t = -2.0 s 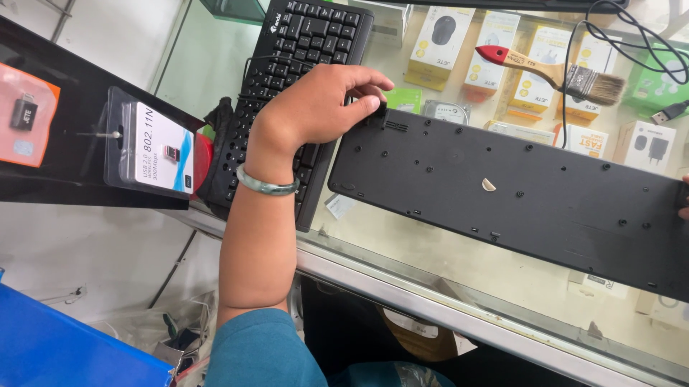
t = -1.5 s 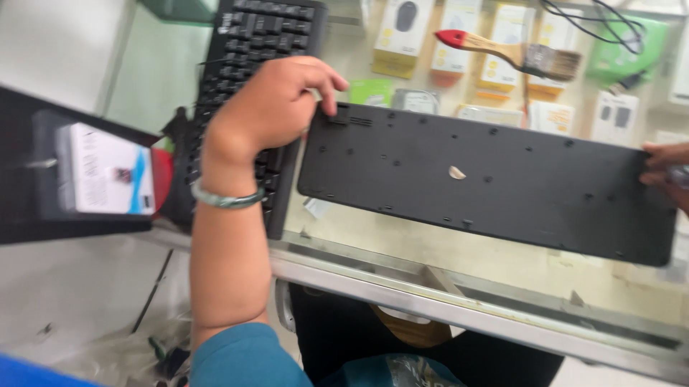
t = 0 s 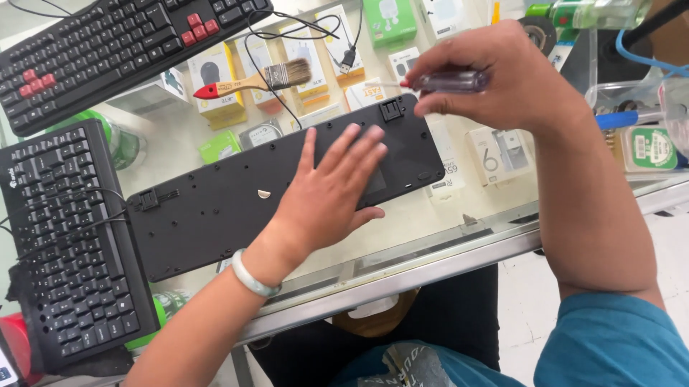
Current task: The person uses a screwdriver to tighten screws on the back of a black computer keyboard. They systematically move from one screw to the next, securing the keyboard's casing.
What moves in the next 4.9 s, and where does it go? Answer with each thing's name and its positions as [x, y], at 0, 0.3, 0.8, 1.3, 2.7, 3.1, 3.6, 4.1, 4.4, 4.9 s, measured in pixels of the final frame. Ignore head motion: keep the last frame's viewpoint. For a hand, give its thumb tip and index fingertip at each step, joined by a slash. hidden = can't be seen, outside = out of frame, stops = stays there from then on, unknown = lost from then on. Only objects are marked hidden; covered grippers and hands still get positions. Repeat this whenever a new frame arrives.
black keyboard with plain screw-holed back and small sticker: [289, 188] [289, 185] [288, 187] [287, 188] [334, 184] [333, 185] [335, 183] [339, 182] [337, 182] [287, 198]
screwdriver with clear purple handle and red collar: [436, 83] [464, 51] [437, 63] [439, 61] [412, 67] [246, 145] [250, 139] [232, 142] [224, 147] [215, 158]
left hand: [384, 213]/[384, 147] [350, 217]/[314, 129] [347, 221]/[308, 125] [348, 223]/[314, 129] [217, 183]/[229, 186] [231, 197]/[232, 179] [235, 195]/[247, 167] [237, 193]/[250, 166] [235, 195]/[248, 168] [193, 178]/[192, 149]
right hand: [413, 118]/[409, 85] [439, 59]/[430, 52] [409, 62]/[420, 61] [407, 92]/[412, 68] [392, 77]/[391, 48] [226, 142]/[254, 140] [233, 136]/[259, 133] [208, 152]/[232, 147] [205, 162]/[224, 154] [236, 163]/[212, 147]

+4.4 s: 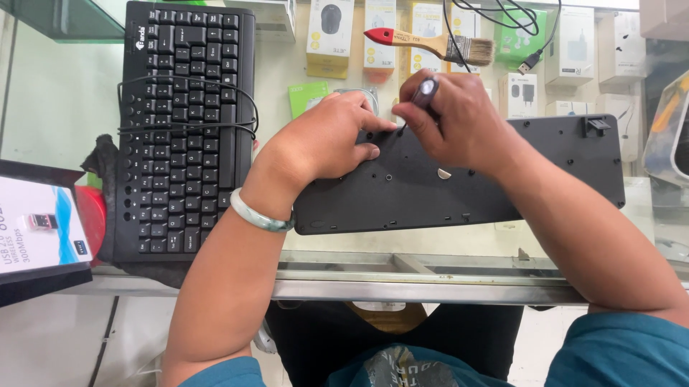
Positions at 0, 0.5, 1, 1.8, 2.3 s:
screwdriver with clear purple handle and red collar: [421, 99] [417, 107] [413, 116] [421, 102] [417, 100]
left hand: [376, 151]/[396, 129] [428, 119]/[463, 90] [446, 111]/[443, 109] [443, 111]/[449, 77] [448, 109]/[423, 88]
right hand: [398, 107]/[409, 106] [417, 120]/[398, 93] [412, 109]/[427, 117] [419, 112]/[412, 112] [421, 109]/[408, 116]

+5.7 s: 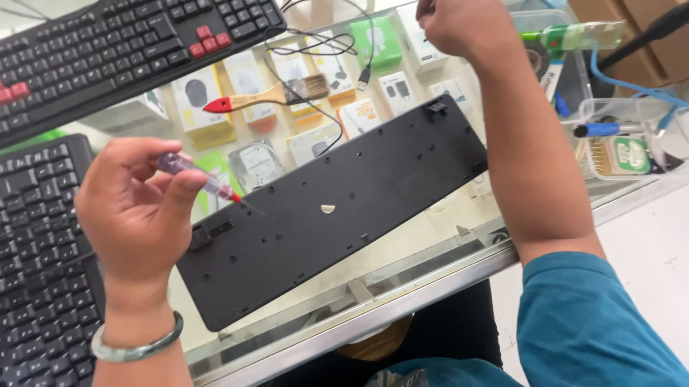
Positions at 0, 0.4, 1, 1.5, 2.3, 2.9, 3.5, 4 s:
screwdriver with clear purple handle and red collar: [207, 183] [215, 202] [269, 201] [268, 224] [264, 215] [250, 221] [248, 216] hidden
left hand: [200, 174]/[176, 152] [226, 192]/[203, 163] [243, 247]/[226, 205] [255, 258]/[249, 214] [258, 232]/[257, 204] [268, 220]/[260, 214] [285, 211]/[221, 227] [271, 233]/[269, 223]
right hand: [435, 18]/[429, 24] [328, 82]/[332, 84] [258, 222]/[271, 209] [275, 231]/[283, 214] [271, 224]/[283, 217] [252, 230]/[289, 216] [258, 216]/[276, 217] [266, 247]/[288, 224]

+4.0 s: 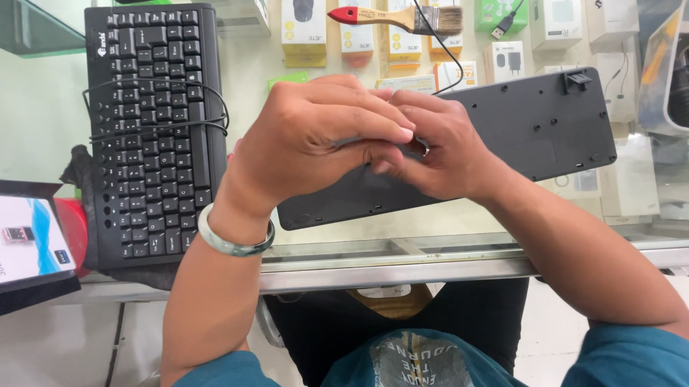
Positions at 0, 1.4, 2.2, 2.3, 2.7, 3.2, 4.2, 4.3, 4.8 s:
black keyboard with plain screw-holed back and small sticker: [446, 149] [446, 149] [446, 149] [446, 149] [446, 149] [446, 149] [453, 143] [447, 145] [478, 154]
screwdriver with clear purple handle and red collar: hidden [365, 127] [353, 127] [350, 130] [333, 110] [369, 103] [410, 186] [409, 183] [314, 136]
left hand: [400, 148]/[408, 135] [401, 152]/[385, 123] [409, 143]/[355, 126] [414, 145]/[348, 127] [332, 93]/[299, 88] [369, 83]/[332, 79] [349, 134]/[346, 126] [338, 135]/[339, 127] [245, 130]/[266, 124]
right hand: [377, 165]/[398, 151] [362, 162]/[385, 146] [365, 167]/[375, 154] [367, 159]/[378, 155] [435, 104]/[423, 107] [601, 5]/[592, 5] [405, 197]/[402, 159] [407, 195]/[413, 155] [309, 154]/[313, 109]

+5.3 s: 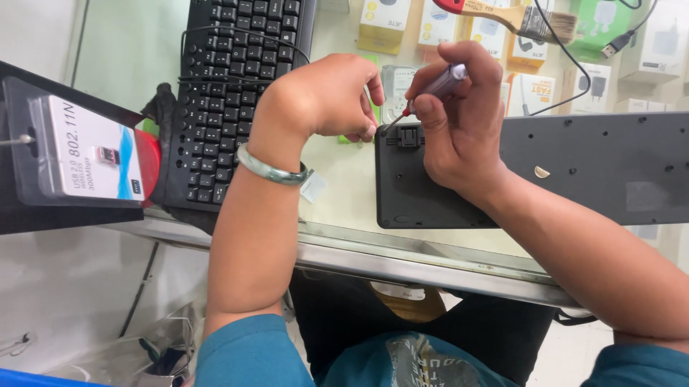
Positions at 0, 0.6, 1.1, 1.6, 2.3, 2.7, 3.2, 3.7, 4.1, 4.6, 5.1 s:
screwdriver with clear purple handle and red collar: [426, 95] [408, 110] [407, 97] [407, 104] [402, 104] [400, 98] [401, 102] [409, 95] [387, 94] [383, 47] [435, 76]
left hand: [367, 129]/[375, 112] [373, 129]/[374, 114] [360, 40]/[388, 36] [408, 107]/[442, 86] [437, 135]/[457, 99] [421, 122]/[432, 98] [410, 91]/[448, 87] [425, 108]/[456, 82] [425, 125]/[402, 84] [385, 63]/outside [432, 86]/[414, 45]
right hand: [420, 98]/[442, 54] [404, 110]/[407, 74] [400, 108]/[407, 81] [403, 112]/[390, 121] [405, 116]/[377, 103] [378, 131]/[383, 92] [401, 112]/[394, 97] [399, 113]/[409, 119] [376, 137]/[389, 120] [410, 105]/[412, 111] outside

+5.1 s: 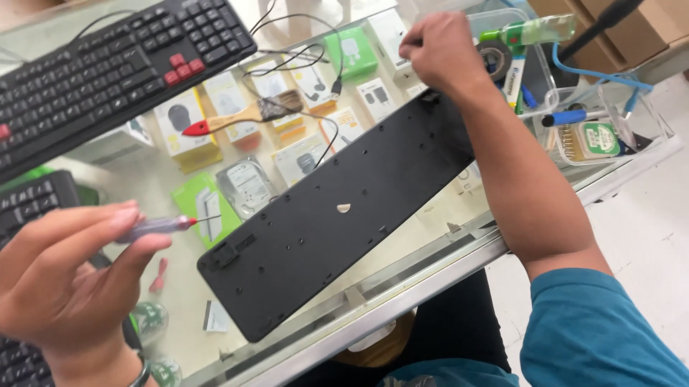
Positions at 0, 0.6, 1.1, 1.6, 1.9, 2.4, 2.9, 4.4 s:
black keyboard with plain screw-holed back and small sticker: [362, 196] [361, 192] [349, 194] [328, 213] stops
screwdriver with clear purple handle and red collar: [167, 225] [154, 212] [182, 271] [241, 289] [215, 310] [220, 308] [215, 329] [211, 335]
left hand: [170, 233]/[126, 220] [152, 216]/[109, 200] [213, 257]/[180, 232] [190, 311]/[181, 289] [183, 324]/[198, 297] [188, 315]/[204, 303] [180, 348]/[199, 337] [177, 358]/[197, 337]
right hand: [399, 53]/[403, 55] [371, 127]/[364, 108] [333, 174]/[320, 145] [231, 306]/[237, 291] [234, 304]/[250, 294] [240, 302]/[246, 293] [221, 335]/[240, 315] [230, 338]/[230, 319]

